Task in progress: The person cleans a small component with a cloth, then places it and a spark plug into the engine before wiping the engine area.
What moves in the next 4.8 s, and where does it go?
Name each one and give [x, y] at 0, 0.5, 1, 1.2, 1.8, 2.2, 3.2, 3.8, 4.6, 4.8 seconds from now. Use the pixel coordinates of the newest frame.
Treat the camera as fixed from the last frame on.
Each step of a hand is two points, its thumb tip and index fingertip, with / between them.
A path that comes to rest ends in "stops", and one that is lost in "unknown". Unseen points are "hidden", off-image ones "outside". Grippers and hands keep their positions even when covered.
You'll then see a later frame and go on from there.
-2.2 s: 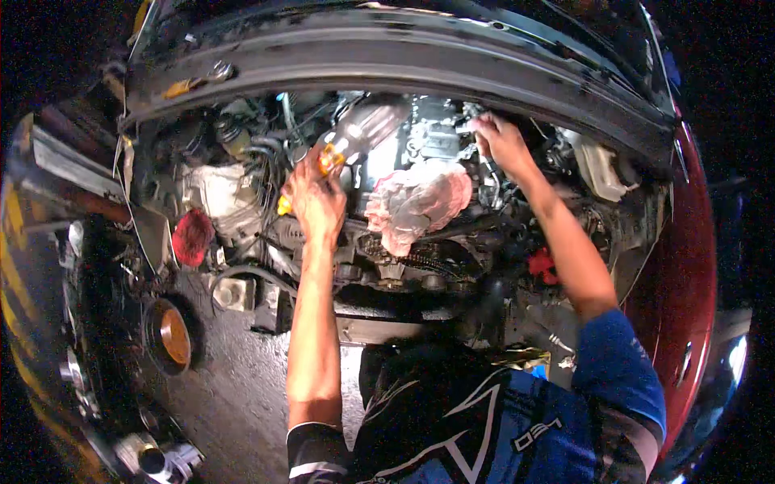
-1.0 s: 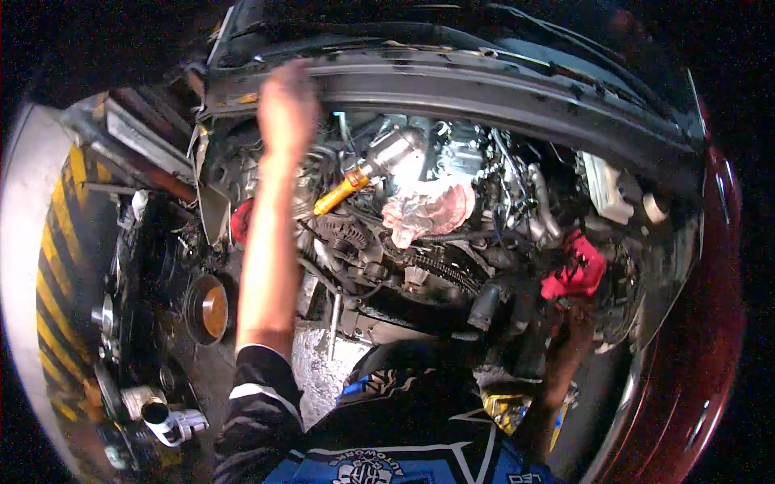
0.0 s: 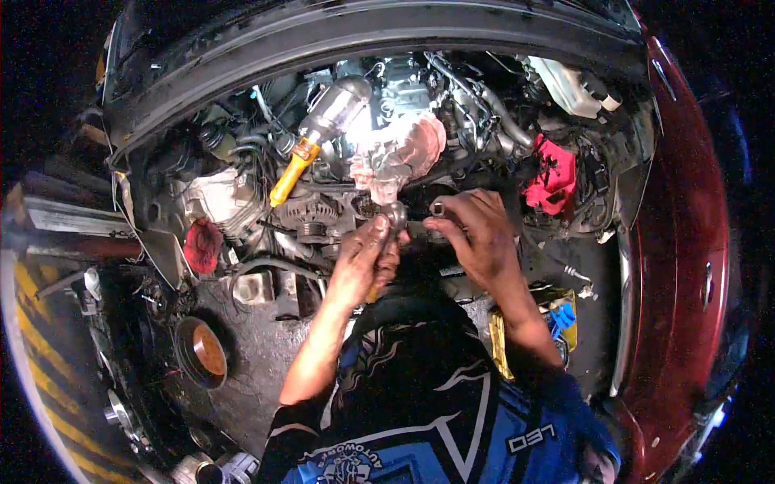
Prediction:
ratchet wrench with yellow handle: [385, 250] [394, 257] [409, 256] [411, 251] [510, 180] [467, 117] [414, 56] [414, 50] [412, 53] hidden
small metal socket: [437, 209] [432, 230] [437, 224] [436, 204] [489, 132] hidden hidden hidden hidden hidden
left hand: [381, 220]/[400, 239] [396, 236]/[404, 262] [416, 240]/[427, 261] [426, 244]/[428, 240] [398, 246]/[401, 229] [340, 332]/[337, 328] [389, 399]/[389, 393] [316, 286]/[308, 280] [307, 154]/[283, 151] [307, 156]/[282, 151]
right hand: [442, 219]/[448, 204] [435, 243]/[438, 221] [446, 244]/[439, 221] [454, 233]/[448, 195] [487, 137]/[487, 125] [391, 64]/[401, 65] [379, 60]/[389, 59] stops

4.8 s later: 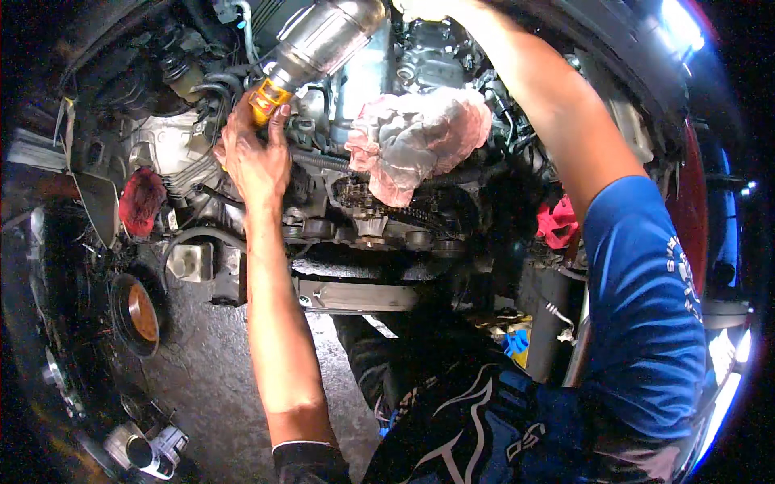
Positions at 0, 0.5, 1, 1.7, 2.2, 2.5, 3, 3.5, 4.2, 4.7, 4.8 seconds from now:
work light with yellow handle: [292, 71] [293, 73] [299, 72] [300, 73] [302, 72] [303, 73] [308, 81] stops
ratchet wrench with yellow handle: hidden hidden hidden [465, 54] hidden hidden hidden [470, 72] [442, 72] [444, 67] [468, 94]
stained pale pink cloth: [415, 139] [415, 139] [415, 139] [415, 139] [415, 139] [415, 139] [415, 139] [286, 105] [298, 234] [309, 219] [298, 227]
left hand: [284, 107]/[252, 94] [281, 110]/[248, 97] [289, 107]/[256, 91] [286, 110]/[253, 94] [289, 109]/[257, 95] [291, 111]/[259, 94] [293, 107]/[257, 85] [266, 153]/[246, 138] [294, 265]/[273, 251] [303, 252]/[283, 237] [294, 260]/[274, 246]
right hand: [398, 25]/[411, 26] [397, 41]/[411, 39] [413, 34]/[408, 40] [414, 40]/[407, 41] [400, 41]/[403, 46] [403, 47]/[415, 49] [443, 56]/[447, 39] [459, 90]/[458, 62] [418, 90]/[418, 78] [417, 91]/[410, 82] [415, 94]/[419, 94]

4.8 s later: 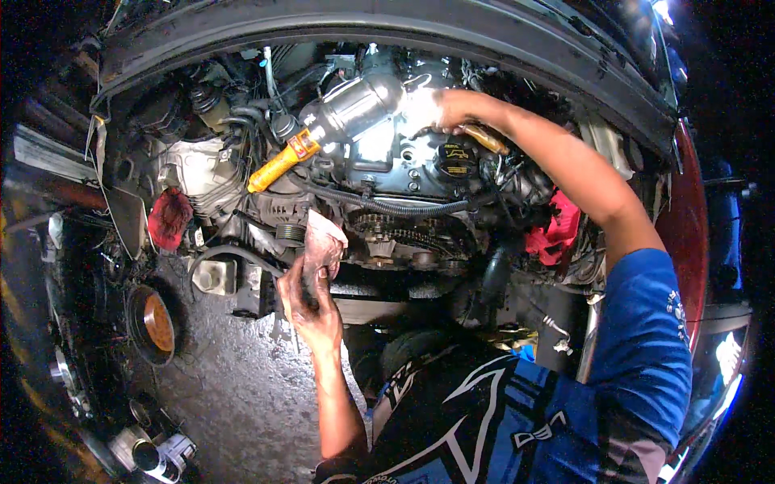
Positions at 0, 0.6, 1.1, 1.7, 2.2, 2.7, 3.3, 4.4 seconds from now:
ratchet wrench with yellow handle: [471, 131] [448, 112] [484, 179] [490, 188] [451, 206] [478, 195] [450, 154] hidden
stained pale pink cloth: [323, 244] [319, 264] [305, 168] [312, 166] [320, 149] [320, 168] [325, 168] [276, 154]
left hand: [321, 272]/[304, 259] [315, 291]/[299, 280] [294, 192]/[279, 164] [303, 193]/[281, 163] [300, 177]/[290, 144] [304, 197]/[286, 162] [300, 192]/[291, 166] [347, 150]/[366, 123]
right hand: [425, 131]/[428, 130] [431, 134]/[443, 113] [416, 167]/[446, 163] [432, 173]/[429, 162] [425, 149]/[414, 151] [425, 158]/[433, 152] [430, 163]/[434, 143] [423, 121]/[426, 165]

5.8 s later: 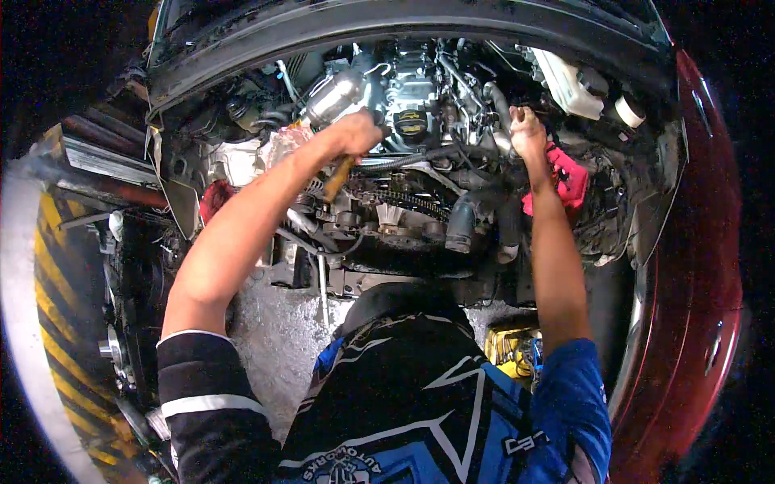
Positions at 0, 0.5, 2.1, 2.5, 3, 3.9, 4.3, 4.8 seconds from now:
ratchet wrench with yellow handle: [346, 165] [319, 116] [317, 129] [313, 131] [316, 131] [314, 130] [319, 133] [355, 131]
left hand: [378, 136]/[364, 126] [375, 125]/[378, 102] [373, 140]/[379, 109] [366, 150]/[356, 127] [358, 139]/[365, 122] [347, 141]/[362, 114] [364, 135]/[369, 113] [368, 137]/[351, 117]

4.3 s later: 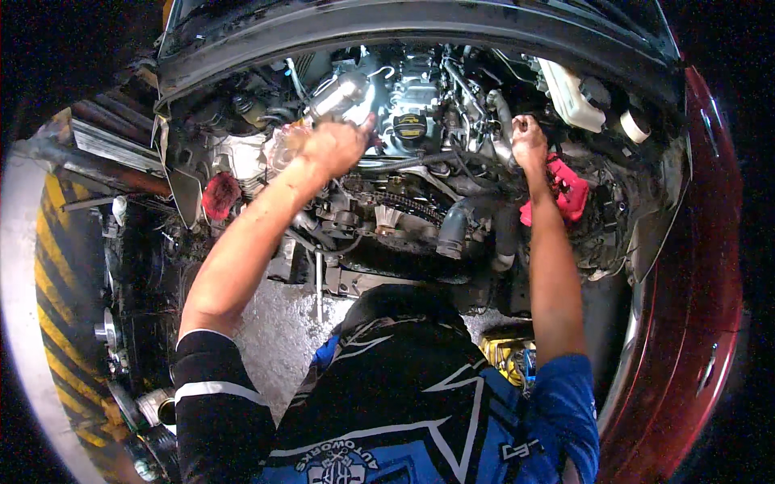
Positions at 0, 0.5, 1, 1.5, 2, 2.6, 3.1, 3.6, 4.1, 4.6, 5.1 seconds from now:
ratchet wrench with yellow handle: [317, 134] [353, 134] [341, 197] [328, 284] [198, 53] hidden hidden hidden hidden hidden hidden
small metal socket: hidden hidden hidden [359, 249] [414, 243] [477, 232] [426, 63] hidden hidden hidden hidden
left hand: [361, 138]/[368, 116] [365, 140]/[350, 119] [370, 218]/[362, 186] [331, 249]/[350, 224] [234, 28]/[240, 10] [236, 16]/[235, 1] [240, 21]/[253, 0] stops
right hand: [514, 118]/[518, 119] [509, 118]/[515, 119] [386, 231]/[385, 198] [375, 249]/[367, 233] [413, 251]/[412, 236] [462, 236]/[467, 226] [424, 61]/[424, 62] [392, 55]/[393, 53] [396, 55]/[397, 51] [397, 51]/[399, 48] [400, 51]/[402, 47]

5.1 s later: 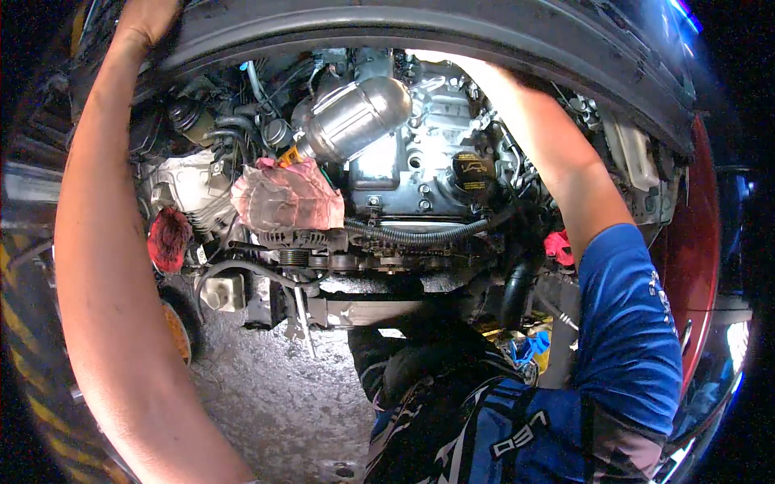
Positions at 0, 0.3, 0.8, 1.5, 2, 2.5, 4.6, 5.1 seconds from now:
right hand: [405, 40]/[403, 34] [401, 40]/[398, 33] [399, 41]/[397, 33] [394, 46]/[393, 37] [396, 44]/[393, 34] [394, 45]/[392, 34] [386, 50]/[383, 35] [385, 47]/[382, 30]

